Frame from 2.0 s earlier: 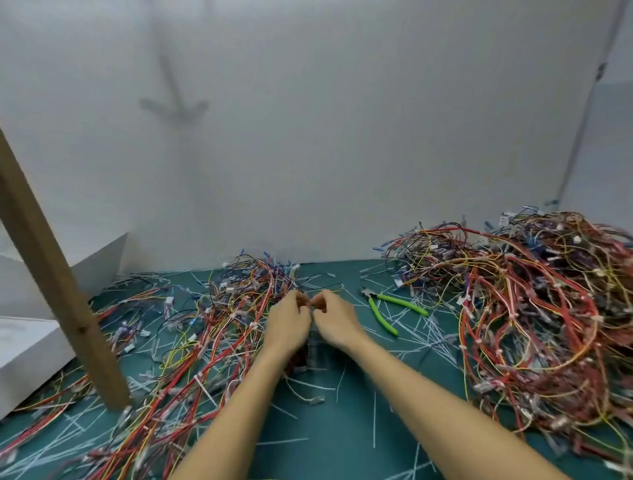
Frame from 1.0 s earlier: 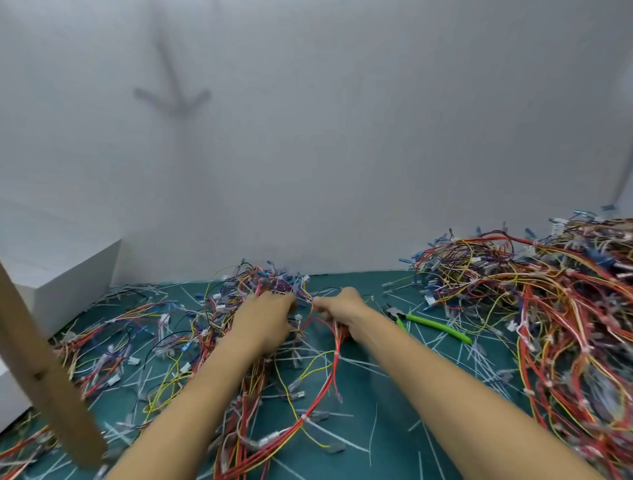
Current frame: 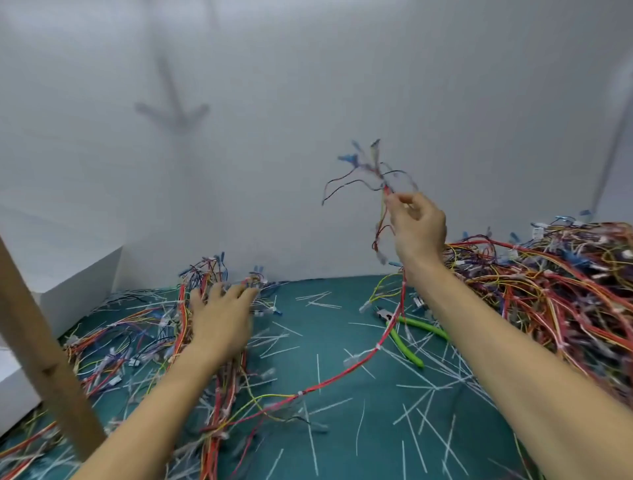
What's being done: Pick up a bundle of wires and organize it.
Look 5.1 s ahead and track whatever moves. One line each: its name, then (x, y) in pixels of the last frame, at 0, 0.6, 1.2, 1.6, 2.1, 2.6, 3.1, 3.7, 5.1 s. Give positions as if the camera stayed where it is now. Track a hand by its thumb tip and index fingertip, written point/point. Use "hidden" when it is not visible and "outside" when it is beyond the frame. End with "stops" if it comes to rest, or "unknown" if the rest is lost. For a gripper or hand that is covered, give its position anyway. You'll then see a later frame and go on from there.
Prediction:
multicolored wire harness with zip ties: (394, 319) (376, 357) (365, 358) (345, 285) (411, 271) (387, 286) (314, 353) (269, 361) (291, 362)
left hand: (247, 310)/(253, 285) (351, 368)/(351, 382) (356, 361)/(352, 365) (330, 260)/(327, 262) (313, 344)/(315, 337) (249, 343)/(228, 357) (292, 281)/(306, 295) (278, 273)/(293, 275) (291, 275)/(311, 278)
right hand: (390, 189)/(389, 204) (340, 252)/(341, 256) (370, 279)/(365, 272) (332, 309)/(343, 295) (403, 273)/(386, 283) (384, 283)/(367, 299) (320, 363)/(313, 365) (379, 296)/(366, 281) (377, 280)/(384, 291)

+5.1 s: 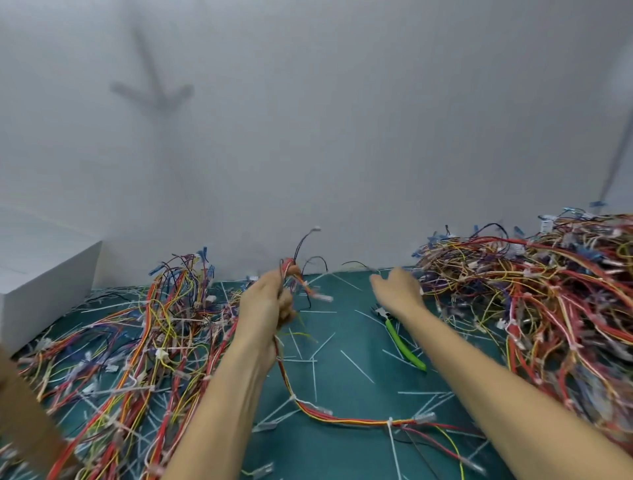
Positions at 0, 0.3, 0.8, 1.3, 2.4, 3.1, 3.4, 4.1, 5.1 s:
multicolored wire harness with zip ties: (283, 368) (295, 348) (295, 325) (279, 320) (297, 307) (318, 298) (318, 297) (306, 302) (296, 288)
left hand: (284, 272)/(305, 276) (314, 255)/(333, 245) (317, 275)/(321, 259) (316, 216)/(320, 208) (325, 194)/(312, 182) (282, 181)/(304, 179) (350, 216)/(355, 206) (349, 224)/(355, 216) (302, 186)/(301, 176)
right hand: (376, 276)/(384, 287) (340, 219)/(320, 251) (330, 212)/(323, 200) (322, 225)/(313, 213) (328, 214)/(321, 221) (370, 188)/(365, 189) (366, 185)/(359, 183) (340, 203)/(331, 199) (337, 238)/(338, 240)

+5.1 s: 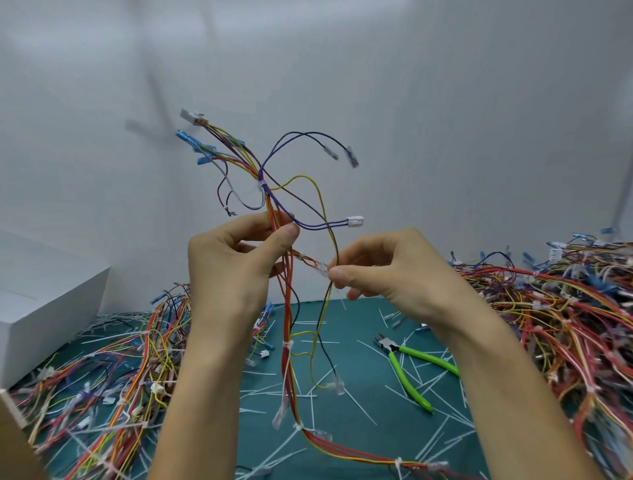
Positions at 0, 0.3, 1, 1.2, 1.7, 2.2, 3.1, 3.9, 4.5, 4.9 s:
multicolored wire harness with zip ties: (288, 327) (289, 325) (289, 324) (289, 325) (282, 321) (289, 325) (321, 323) (355, 275) (347, 274) (321, 253)
left hand: (295, 223)/(293, 215) (298, 221)/(295, 210) (300, 224)/(298, 211) (300, 226)/(300, 214) (282, 219)/(277, 207) (290, 223)/(283, 213) (318, 224)/(325, 220) (358, 296)/(364, 291) (350, 289)/(357, 279) (330, 262)/(336, 250)
right hand: (330, 274)/(332, 275) (329, 262)/(338, 269) (329, 261)/(344, 269) (329, 264)/(346, 274) (338, 255)/(342, 261) (352, 222)/(355, 233) (317, 250)/(312, 266) (391, 208)/(379, 203) (373, 212)/(360, 213) (357, 225)/(345, 225)

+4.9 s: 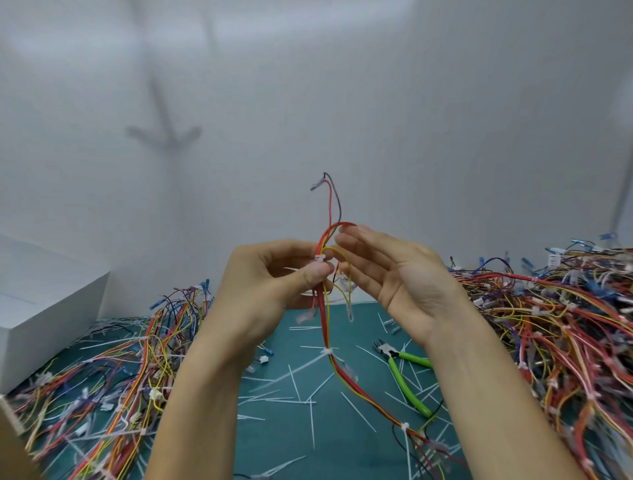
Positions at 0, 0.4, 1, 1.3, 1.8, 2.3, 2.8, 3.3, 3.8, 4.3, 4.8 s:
multicolored wire harness with zip ties: (320, 259) (303, 259) (292, 251) (307, 243) (367, 206) (387, 215) (385, 236) (384, 238) (388, 233) (369, 225) (269, 302)
left hand: (329, 269)/(335, 257) (304, 250)/(307, 241) (285, 237)/(286, 223) (304, 242)/(312, 230) (348, 295)/(351, 288) (321, 321)/(333, 308) (296, 283)/(312, 278) (298, 282)/(317, 275) (304, 291)/(319, 291) (305, 312)/(327, 293) (272, 249)/(284, 250)
right hand: (356, 231)/(344, 231) (344, 245)/(338, 245) (318, 316)/(310, 301) (315, 294)/(308, 279) (361, 221)/(355, 209) (387, 217)/(378, 202) (392, 219)/(385, 211) (392, 221)/(385, 213) (391, 220)/(385, 206) (367, 226)/(356, 205) (308, 360)/(284, 346)

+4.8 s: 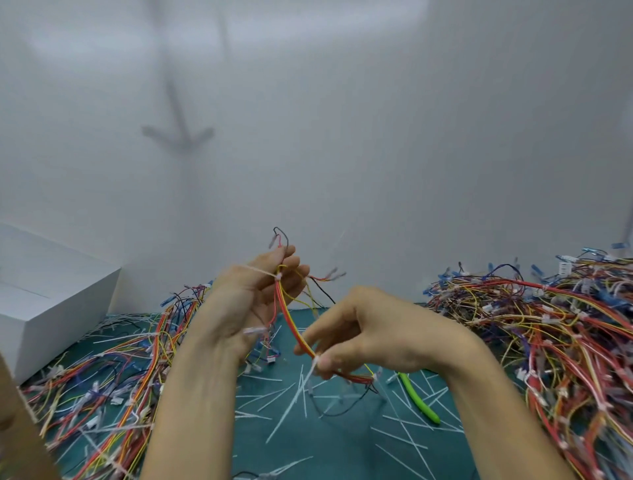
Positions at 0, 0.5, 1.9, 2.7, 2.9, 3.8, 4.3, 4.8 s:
multicolored wire harness with zip ties: (282, 302) (350, 255) hidden (331, 243) (339, 231) (283, 230) (295, 196) (325, 272)
left hand: (286, 250)/(296, 251) (339, 287)/(345, 281) unknown
right hand: (319, 361)/(295, 347) (371, 221)/(352, 246) (340, 347)/(320, 312) (332, 279)/(336, 296) (346, 264)/(341, 283) (367, 287)/(327, 266) (368, 243)/(358, 210) (409, 326)/(381, 307)

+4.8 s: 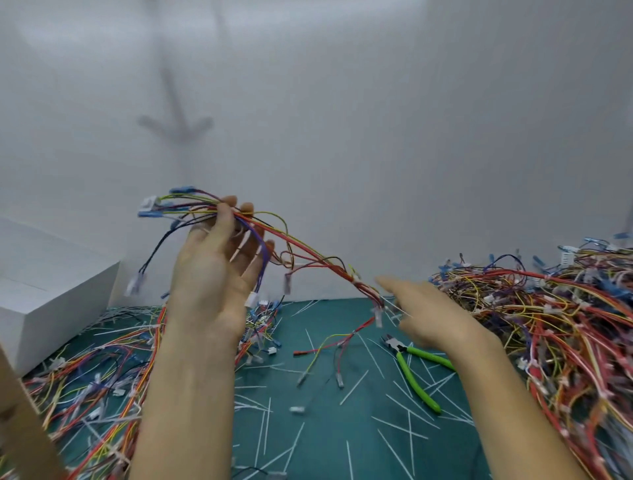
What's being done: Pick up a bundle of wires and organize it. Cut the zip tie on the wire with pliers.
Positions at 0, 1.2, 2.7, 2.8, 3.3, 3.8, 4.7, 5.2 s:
multicolored wire harness with zip ties: (326, 262) (311, 341) (331, 339) (329, 334) (310, 321) (311, 312) (321, 309) (320, 308)
green-handled cutting pliers: (415, 363) (400, 232) (412, 233) (416, 231) (394, 240) (351, 269) (356, 265) (359, 266)
left hand: (225, 204)/(236, 200) (299, 242)/(301, 238) (337, 272)/(329, 240) (331, 263)/(325, 239) (305, 241)/(288, 222) (303, 232)/(284, 214) (311, 230)/(290, 215) (313, 230)/(294, 216)
right hand: (410, 316)/(382, 298) (416, 228)/(405, 224) (358, 233)/(383, 228) (360, 232)/(384, 227) (365, 205)/(360, 234) (316, 266)/(335, 285) (321, 261)/(354, 288) (324, 265)/(366, 292)

